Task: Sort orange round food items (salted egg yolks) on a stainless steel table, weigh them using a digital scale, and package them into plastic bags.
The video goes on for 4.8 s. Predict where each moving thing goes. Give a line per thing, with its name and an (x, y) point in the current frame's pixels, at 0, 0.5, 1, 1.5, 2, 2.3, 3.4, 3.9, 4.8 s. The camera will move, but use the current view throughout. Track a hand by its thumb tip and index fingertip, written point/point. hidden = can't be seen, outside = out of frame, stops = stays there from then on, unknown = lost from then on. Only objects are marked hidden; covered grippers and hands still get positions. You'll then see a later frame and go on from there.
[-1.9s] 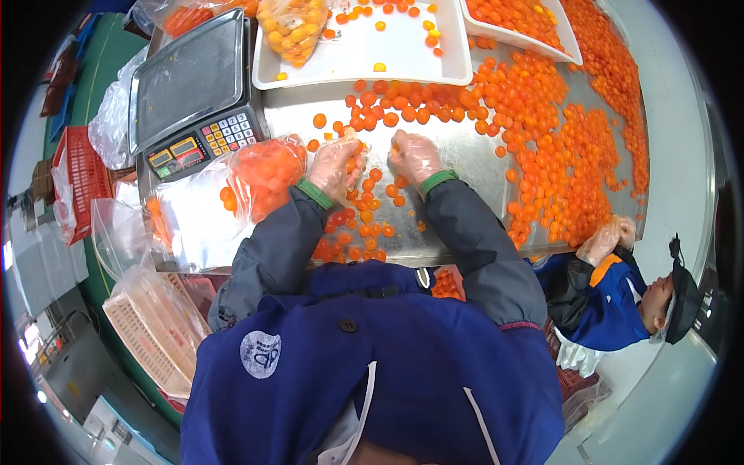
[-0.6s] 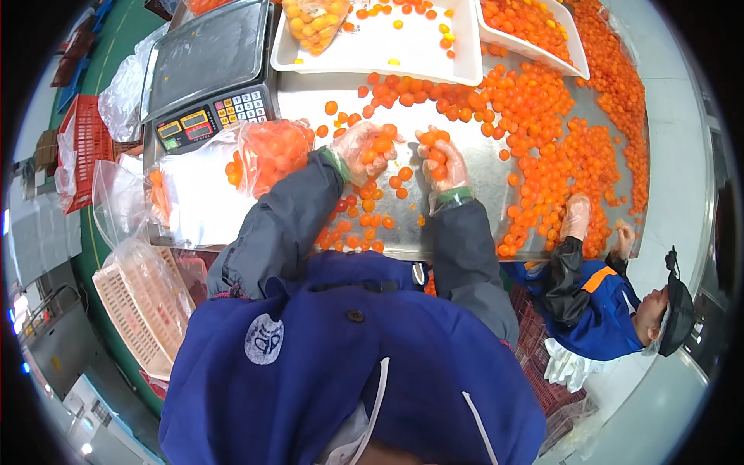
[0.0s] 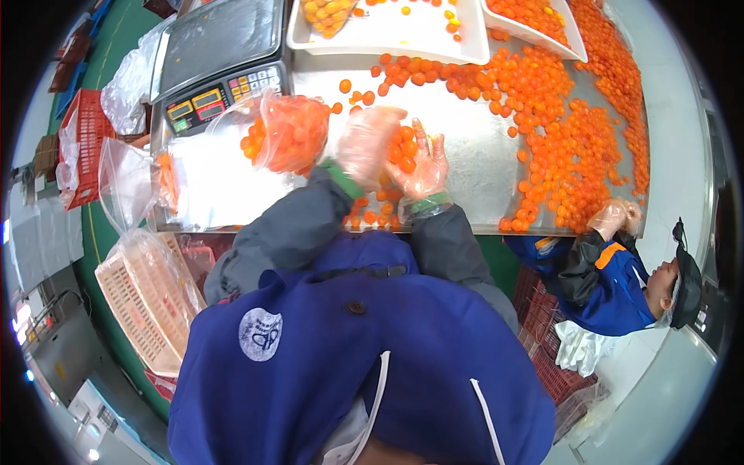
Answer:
clear plastic bag of orange egg yolks: (286, 133) (286, 133) (281, 134) (270, 121) (276, 119) stops
handful of orange egg yolks: (402, 149) (373, 140) hidden hidden hidden hidden hidden hidden hidden
handful of orange egg yolks: hidden hidden hidden hidden hidden hidden hidden (416, 79) (402, 144)
left hand: (392, 139)/(398, 116) (201, 164)/(206, 171) (248, 162)/(255, 174) (222, 136)/(232, 157) (340, 161)/(343, 149) (392, 76)/(390, 75) (406, 93)/(406, 90) (416, 78)/(409, 77) (364, 109)/(402, 115)
right hand: (439, 134)/(413, 120) (400, 126)/(380, 110) (265, 95)/(254, 92) (305, 83)/(301, 80) (452, 85)/(456, 84) (439, 102)/(443, 105) (444, 88)/(440, 87) (429, 83)/(429, 75) (456, 138)/(431, 124)

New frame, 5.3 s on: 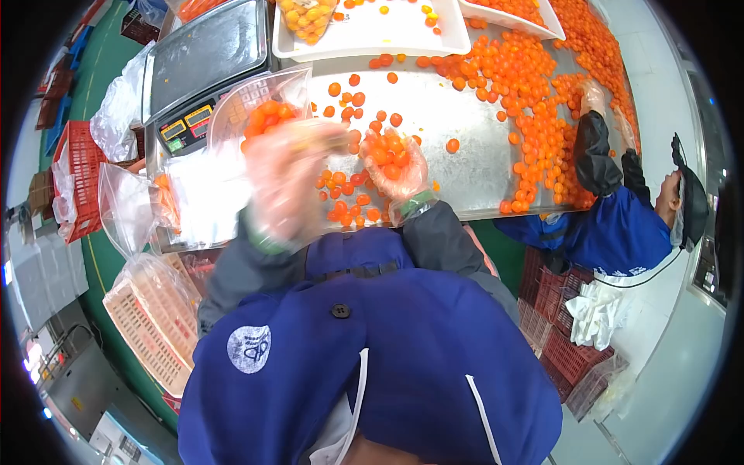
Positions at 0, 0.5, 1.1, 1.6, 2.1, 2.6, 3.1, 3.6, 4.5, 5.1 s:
clear plastic bag of orange egg yolks: (265, 116) (272, 138) stops
handful of orange egg yolks: (388, 153) (377, 128) hidden hidden hidden hidden hidden hidden hidden hidden
handful of orange egg yolks: hidden hidden hidden hidden hidden hidden hidden (411, 118) (401, 156) (397, 149)
left hand: (313, 146)/(331, 126) (231, 156)/(233, 185) (231, 183)/(235, 202) (421, 113)/(423, 102) (447, 86)/(458, 73) (431, 98)/(428, 91) (445, 78)/(444, 70) (399, 94)/(420, 99) (399, 132)/(414, 145) (376, 121)/(407, 126)
right hand: (410, 140)/(388, 128) (401, 107)/(374, 96) (472, 56)/(455, 42) (467, 85)/(469, 84) (484, 81)/(484, 82) (475, 91)/(474, 88) (447, 83)/(445, 74) (433, 108)/(429, 92) (486, 87)/(482, 84) (464, 142)/(438, 135)

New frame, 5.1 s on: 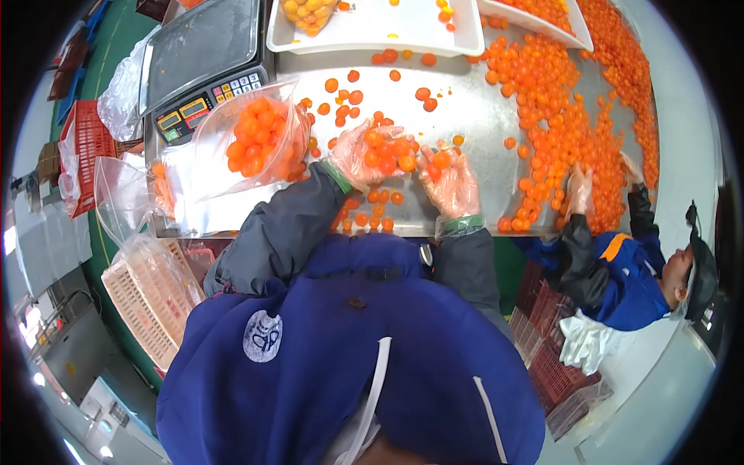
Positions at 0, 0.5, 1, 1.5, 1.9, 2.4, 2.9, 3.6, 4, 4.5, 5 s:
clear plastic bag of orange egg yolks: (263, 137) (263, 137) (263, 137) (266, 136) (270, 136) (265, 129) (174, 13) (168, 43) stops
handful of orange egg yolks: (391, 152) (393, 160) (386, 158) (386, 155) (246, 148) hidden hidden hidden hidden hidden hidden
handful of orange egg yolks: hidden hidden hidden hidden hidden hidden hidden hidden hidden (339, 79) (344, 97)
left hand: (370, 121)/(403, 128) (380, 152)/(392, 138) (196, 196)/(202, 173) (218, 175)/(224, 196) (229, 182)/(232, 196) (196, 112)/(207, 118) unknown
right hand: (464, 150)/(437, 139) (444, 160)/(408, 144) (422, 146)/(396, 128) (416, 138)/(389, 118) (265, 94)/(245, 77) (508, 138)/(497, 126) (465, 152)/(471, 152) (423, 104)/(421, 101) (369, 100)/(372, 99) (424, 72)/(418, 62) (424, 79)/(420, 73)

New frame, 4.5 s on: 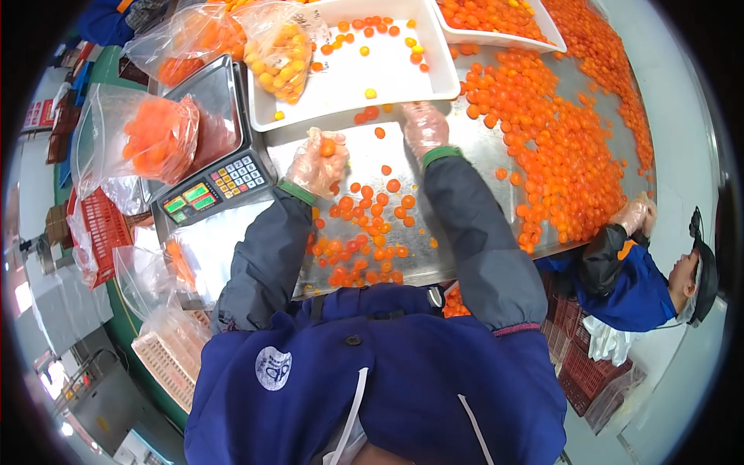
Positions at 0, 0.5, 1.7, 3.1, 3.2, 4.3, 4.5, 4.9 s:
handful of orange egg yolks: (328, 148) (336, 165) (149, 141) hidden hidden hidden hidden hidden
handful of orange egg yolks: hidden hidden hidden hidden hidden (431, 230) (442, 231) (467, 229)
left hand: (312, 132)/(342, 141) (303, 149)/(346, 141) (265, 243)/(268, 227) (370, 205)/(376, 211) (380, 207)/(387, 213) (439, 210)/(437, 225) (456, 216)/(454, 227) (526, 221)/(527, 215)
right hand: (408, 120)/(400, 111) (409, 127)/(405, 120) (124, 135)/(130, 130) (513, 251)/(512, 247) (532, 211)/(528, 207) (529, 201)/(530, 195) (551, 213)/(550, 210) (527, 225)/(525, 214)

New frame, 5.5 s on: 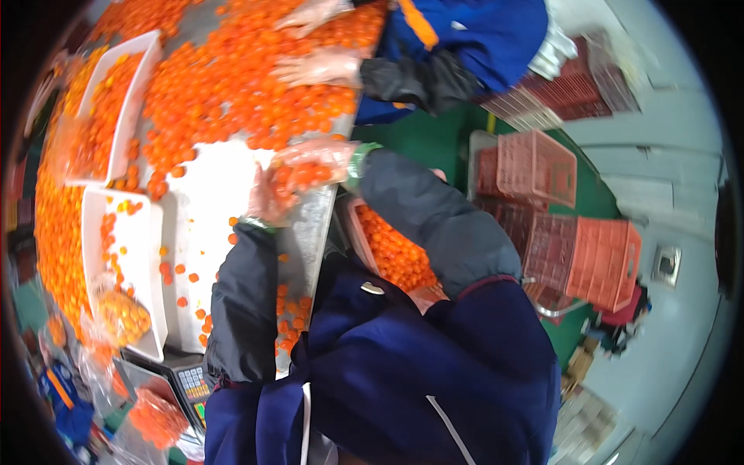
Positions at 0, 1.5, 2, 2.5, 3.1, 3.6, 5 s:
handful of orange egg yolks: (296, 178) hidden (266, 309) (281, 296) (258, 313) (257, 322) (249, 320)
left hand: (257, 160)/(286, 156) (271, 263)/(286, 250) (230, 301)/(258, 291) (248, 282)/(277, 268) (228, 317)/(244, 295) (228, 323)/(242, 307) (226, 326)/(228, 303)
right hand: (294, 164)/(278, 160) (238, 288)/(221, 275) (295, 224)/(279, 220) (285, 264)/(275, 261) (293, 183)/(293, 175) (264, 207)/(252, 210) (254, 281)/(246, 282)

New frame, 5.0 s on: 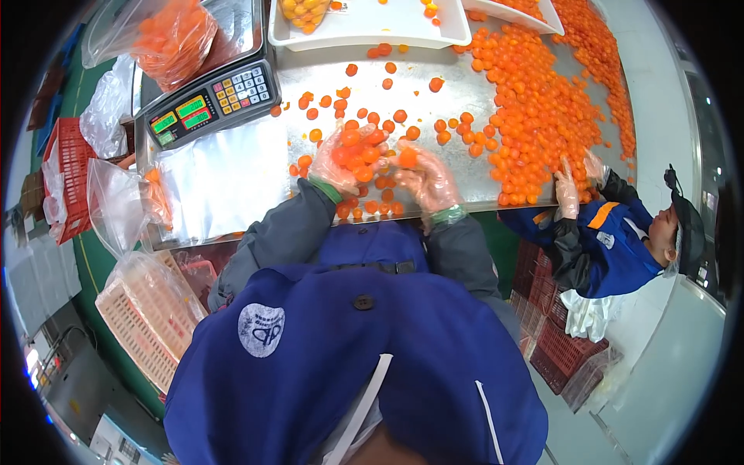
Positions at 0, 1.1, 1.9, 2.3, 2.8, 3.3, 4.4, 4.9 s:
clear plastic bag of orange egg yolks: (170, 41) (170, 41) (170, 41) (173, 25) (172, 32) stops
handful of orange egg yolks: (359, 152) (302, 139) (257, 62) hidden hidden hidden hidden hidden
left hand: (342, 125)/(375, 126) (277, 124)/(307, 109) (67, 92)/(60, 81) outside/(122, 2) (109, 53)/(111, 27) (399, 160)/(399, 161) (413, 62)/(410, 69) (399, 88)/(399, 101)
right hand: (422, 154)/(407, 144) (330, 146)/(325, 143) (278, 25)/(246, 29) unknown

